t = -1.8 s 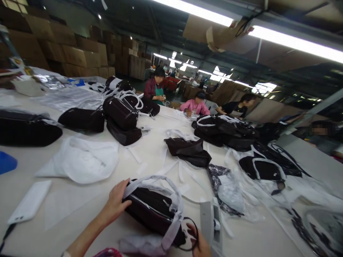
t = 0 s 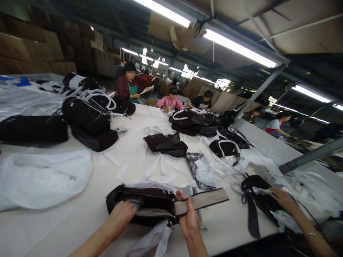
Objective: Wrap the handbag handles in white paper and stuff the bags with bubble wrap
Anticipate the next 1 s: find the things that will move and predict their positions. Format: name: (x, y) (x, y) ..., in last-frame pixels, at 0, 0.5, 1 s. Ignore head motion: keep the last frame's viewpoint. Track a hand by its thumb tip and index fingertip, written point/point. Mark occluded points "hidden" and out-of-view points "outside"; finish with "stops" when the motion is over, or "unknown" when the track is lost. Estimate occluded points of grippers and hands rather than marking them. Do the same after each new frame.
black handbag with white-wrapped handles: (144, 205) (142, 212) (144, 212)
left hand: (128, 217)/(135, 218) (134, 230)/(137, 223) (141, 215)/(142, 203)
right hand: (190, 195)/(182, 197) (187, 190)/(181, 193) (182, 188)/(181, 190)

